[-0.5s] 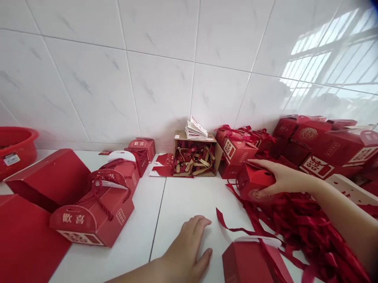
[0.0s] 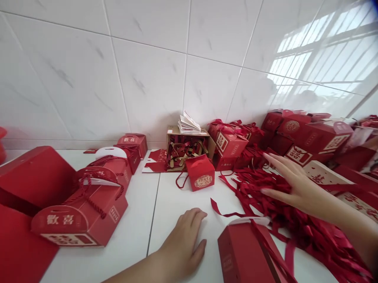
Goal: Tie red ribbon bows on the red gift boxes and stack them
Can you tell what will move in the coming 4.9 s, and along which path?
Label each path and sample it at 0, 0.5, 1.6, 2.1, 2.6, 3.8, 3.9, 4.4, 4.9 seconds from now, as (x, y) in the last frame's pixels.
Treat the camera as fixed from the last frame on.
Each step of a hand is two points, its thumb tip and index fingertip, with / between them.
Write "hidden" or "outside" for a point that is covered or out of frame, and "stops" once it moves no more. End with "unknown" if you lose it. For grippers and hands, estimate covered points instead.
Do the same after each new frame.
bunch of red ribbons: (278, 203) (275, 198) (268, 152) hidden hidden (148, 160) (148, 160) (153, 156) (153, 156)
left hand: (201, 242)/(209, 218) (202, 235)/(207, 211) (201, 238)/(210, 234) (203, 245)/(211, 230) (212, 256)/(213, 232) (217, 255)/(216, 219) (218, 255)/(215, 217) (212, 256)/(210, 213) (201, 241)/(205, 206)
right hand: (263, 190)/(263, 157) (290, 230)/(312, 200) (270, 149)/(272, 150) unknown

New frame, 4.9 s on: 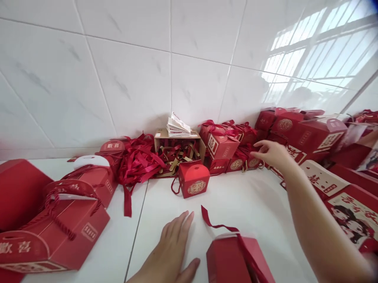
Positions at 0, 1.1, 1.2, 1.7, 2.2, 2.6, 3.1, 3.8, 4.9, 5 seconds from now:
red gift box with rounded flaps: (238, 260) (238, 260) outside (199, 239) (195, 213) (195, 213) (195, 213) (195, 213) (193, 215) (192, 215)
single red satin ribbon: (242, 245) (242, 245) outside outside (232, 233) (232, 233) (232, 233) (233, 218) (270, 159) (278, 171)
left hand: (189, 257)/(193, 217) (195, 255)/(197, 224) (189, 243)/(190, 237) (160, 222)/(165, 218) outside (196, 276)/(200, 282) (195, 280)/(206, 267) outside/(206, 277) (190, 186)/(183, 180) (192, 190)/(184, 183)
right hand: (251, 154)/(253, 149) outside/(215, 220) outside/(220, 228) (213, 267)/(202, 212) (229, 204)/(219, 189) (235, 206)/(234, 210) (230, 205)/(229, 209) (223, 196)/(222, 199) (301, 146)/(299, 147) (308, 149)/(309, 145)

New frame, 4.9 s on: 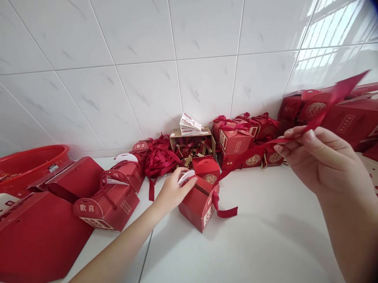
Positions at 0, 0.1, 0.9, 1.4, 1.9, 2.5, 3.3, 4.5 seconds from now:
red gift box with rounded flaps: (198, 202) (198, 202) (223, 230) (227, 234) (230, 235) (229, 237) stops
single red satin ribbon: (260, 149) (266, 161) (218, 182) (216, 204) (215, 207) (211, 210) (212, 210) (227, 224)
left hand: (195, 177)/(191, 172) (197, 181)/(192, 175) (204, 204)/(205, 192) (202, 212)/(207, 195) (204, 216)/(208, 198) (204, 218)/(209, 198) (206, 203)/(203, 207) (212, 203)/(205, 209)
right hand: (301, 134)/(299, 135) (306, 137)/(308, 132) (224, 182)/(231, 203) (215, 195)/(236, 215) (214, 202)/(235, 219) (212, 200)/(235, 220) (216, 213)/(233, 223) (242, 208)/(240, 204)

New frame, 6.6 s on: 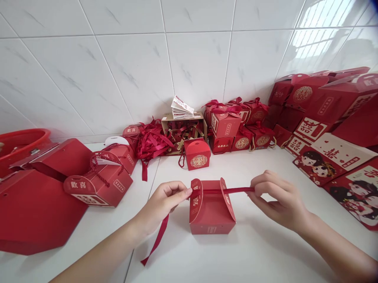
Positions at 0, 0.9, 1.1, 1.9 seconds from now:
single red satin ribbon: (216, 191) (214, 199) (215, 200) (212, 191)
right hand: (253, 190)/(257, 199) (243, 199)/(253, 212) (243, 199)/(252, 210) (245, 196)/(259, 197)

